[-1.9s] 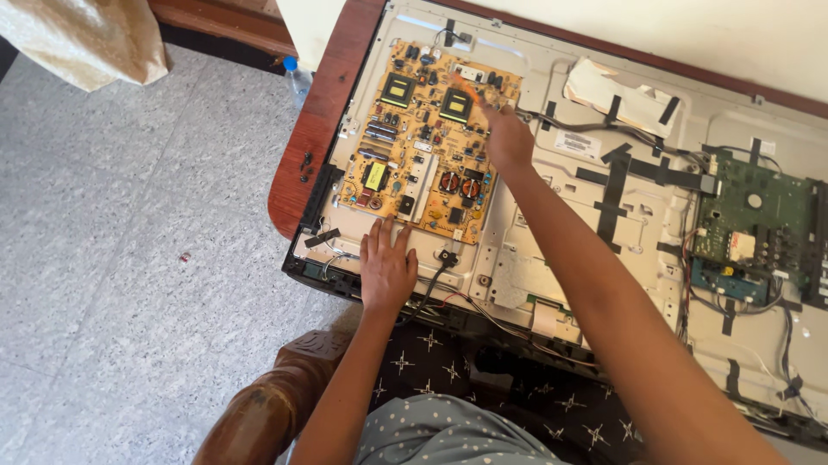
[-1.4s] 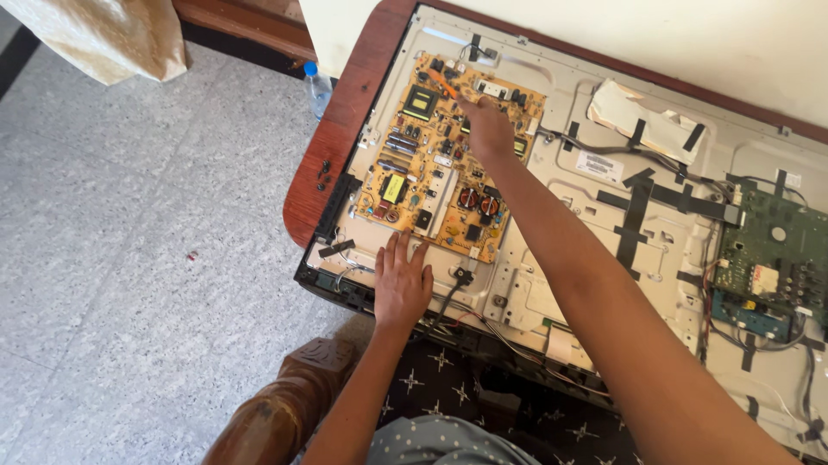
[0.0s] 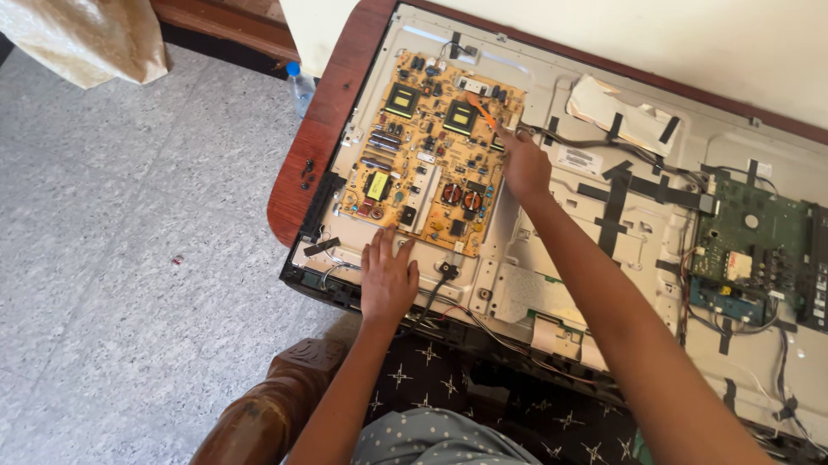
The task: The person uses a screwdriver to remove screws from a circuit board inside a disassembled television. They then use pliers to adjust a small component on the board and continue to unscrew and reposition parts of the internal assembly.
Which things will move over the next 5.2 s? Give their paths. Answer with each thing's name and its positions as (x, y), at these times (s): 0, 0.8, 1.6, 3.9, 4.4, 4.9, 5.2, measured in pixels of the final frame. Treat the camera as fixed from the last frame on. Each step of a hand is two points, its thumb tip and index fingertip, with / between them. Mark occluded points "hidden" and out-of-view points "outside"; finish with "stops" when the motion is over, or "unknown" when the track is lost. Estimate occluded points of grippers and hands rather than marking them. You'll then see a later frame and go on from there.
orange toothbrush: (495, 125) (495, 130) (560, 208) (565, 258) stops
green-handled screwdriver with yellow shaft: hidden hidden hidden hidden hidden (819, 291) (561, 293)
left hand: (414, 262)/(409, 239) (412, 263)/(408, 240) (413, 258)/(410, 236) (412, 254)/(411, 241) (408, 256)/(406, 240) (439, 258)/(427, 225) (490, 296)/(485, 264)
right hand: (514, 147)/(498, 124) (516, 154)/(497, 125) (566, 232)/(558, 219) unknown

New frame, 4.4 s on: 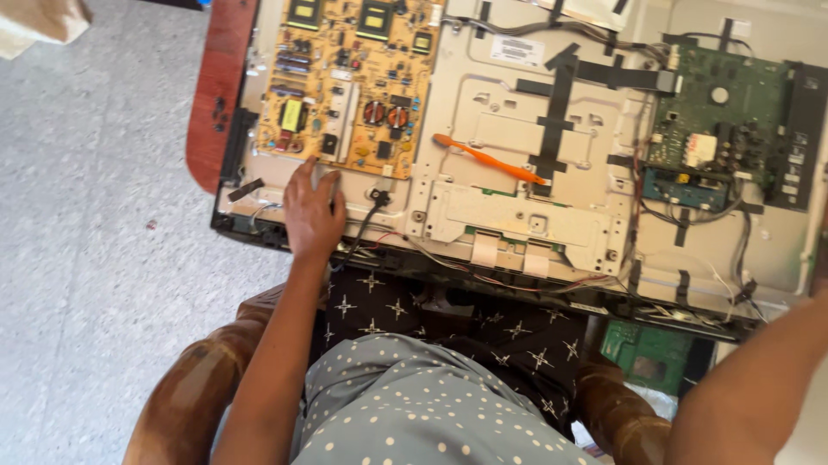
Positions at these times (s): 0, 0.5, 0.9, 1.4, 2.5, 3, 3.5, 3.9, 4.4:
green-handled screwdriver with yellow shaft: hidden (755, 170) (464, 211) (432, 183) (397, 159) (391, 158) (378, 157) (384, 161) (395, 161)
left hand: (335, 192)/(332, 176) (356, 190)/(336, 156) (404, 223)/(396, 190) (399, 204)/(398, 189) (384, 180)/(382, 166) (385, 180)/(382, 167) (379, 179)/(378, 159) (393, 175)/(389, 147) (403, 172)/(390, 156)

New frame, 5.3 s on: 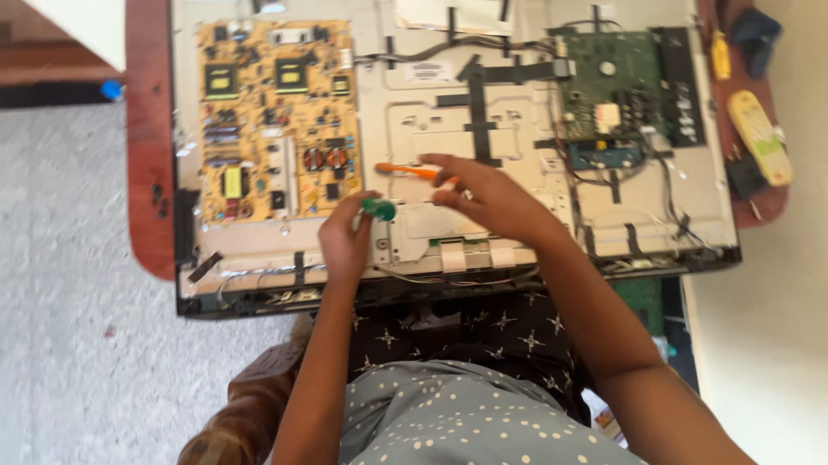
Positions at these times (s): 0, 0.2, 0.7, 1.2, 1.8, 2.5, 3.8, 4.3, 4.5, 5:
green-handled screwdriver with yellow shaft: (371, 207) (386, 207) (485, 209) (518, 187) (514, 189) (515, 190) (519, 180) (489, 184) stops
slim metal tweezers: hidden hidden hidden hidden hidden hidden hidden (385, 133) (295, 176) (356, 150)
flat black pouch: (744, 177) (744, 177) (744, 177) (744, 177) (794, 156) (736, 151) stops
left hand: (373, 209)/(373, 191) (383, 210)/(390, 190) (480, 192)/(485, 190) (512, 175)/(520, 175) (506, 181)/(515, 177) (508, 181)/(517, 178) (514, 170)/(518, 143) (349, 188)/(365, 179) (304, 205)/(324, 199) (320, 191)/(304, 173)
right hand: (430, 195)/(423, 173) (535, 171)/(534, 140) (772, 187)/(783, 183) (747, 172)/(760, 168) (787, 170)/(790, 166) (740, 162)/(758, 160) (779, 177)/(787, 168) (370, 143)/(357, 126) (314, 201)/(288, 195) (358, 150)/(356, 137)

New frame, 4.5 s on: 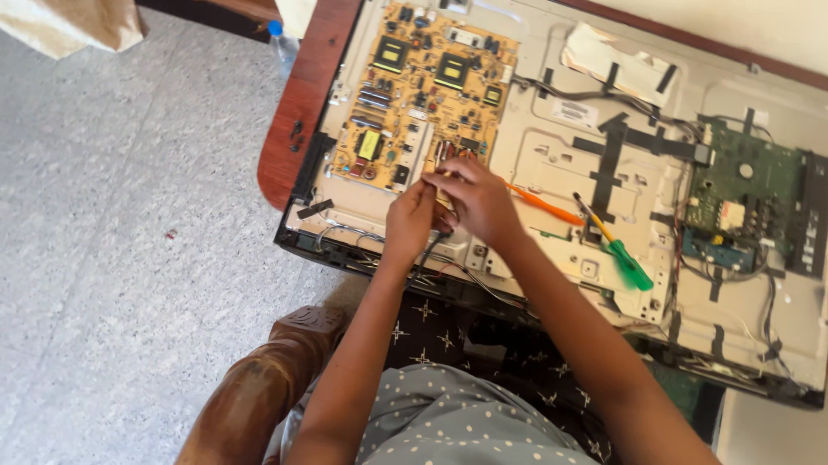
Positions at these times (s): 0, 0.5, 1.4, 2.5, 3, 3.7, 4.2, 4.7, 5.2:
slim metal tweezers: (442, 158) (493, 156) (498, 175) (494, 180) (504, 178) (498, 182) hidden hidden hidden
left hand: (430, 186)/(447, 188) (444, 180)/(435, 158) (467, 199)/(463, 179) (479, 198)/(476, 179) (484, 195)/(478, 186) (483, 197)/(478, 187) (466, 202)/(468, 187) stops
right hand: (447, 186)/(430, 172) (497, 156)/(496, 144) (495, 181)/(498, 165) (489, 186)/(492, 178) (488, 182)/(491, 170) (485, 182)/(487, 180) (480, 190)/(487, 196) (485, 182)/(488, 181) (479, 187)/(482, 189)

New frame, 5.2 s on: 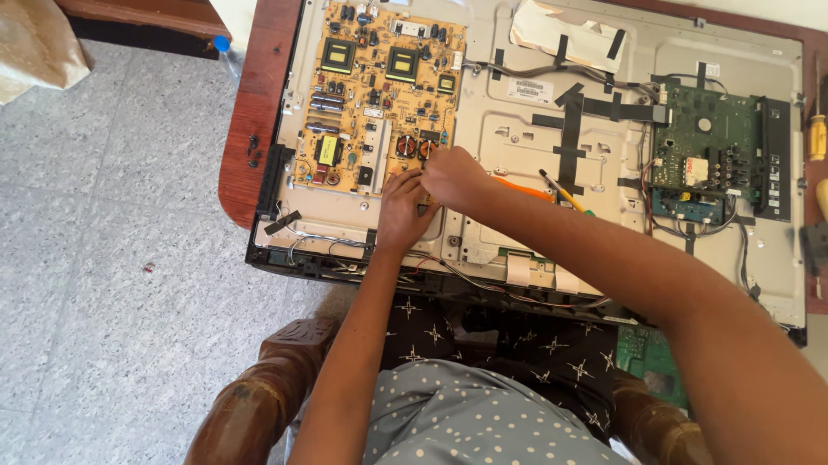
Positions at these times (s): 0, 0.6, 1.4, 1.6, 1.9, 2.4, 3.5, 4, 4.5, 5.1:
green-handled screwdriver with yellow shaft: (577, 207) (577, 207) (577, 207) (577, 207) (577, 207) (577, 207) (577, 207) (577, 207) (577, 207) (594, 202)
slim metal tweezers: hidden (440, 177) (461, 168) (461, 168) (457, 169) (453, 168) (454, 166) (447, 165) (494, 122) (514, 154)
left hand: (438, 204)/(432, 183) (445, 194)/(442, 185) (445, 204)/(440, 172) (445, 204)/(441, 171) (446, 204)/(440, 173) (445, 175)/(451, 150) (453, 172)/(458, 165) (448, 163)/(449, 159) (452, 171)/(433, 127) (445, 201)/(438, 167)
right hand: (444, 182)/(448, 184) (446, 187)/(449, 193) (457, 175)/(455, 170) (455, 175)/(455, 169) (456, 175)/(455, 170) (449, 180)/(448, 176) (444, 180)/(439, 175) (435, 176)/(439, 169) (484, 139)/(479, 131) (568, 212)/(586, 196)

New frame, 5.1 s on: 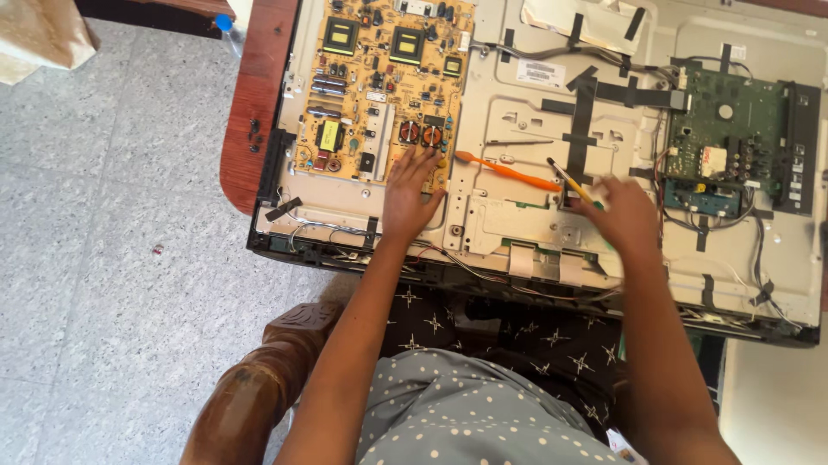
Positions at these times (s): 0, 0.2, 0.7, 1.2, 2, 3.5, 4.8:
green-handled screwdriver with yellow shaft: (593, 201) (594, 210) (494, 176) (478, 173) (472, 175) (465, 183) (442, 181)
left hand: (445, 191)/(438, 156) (444, 192)/(438, 156) (446, 193)/(437, 155) (446, 195)/(438, 157) (446, 195)/(438, 158) (445, 195)/(437, 158) (441, 191)/(442, 173)
right hand: (573, 205)/(593, 188) (590, 227)/(604, 205) (511, 177)/(495, 171) (506, 176)/(483, 170) (500, 175)/(482, 172) (482, 184)/(484, 183) (469, 165)/(471, 161)

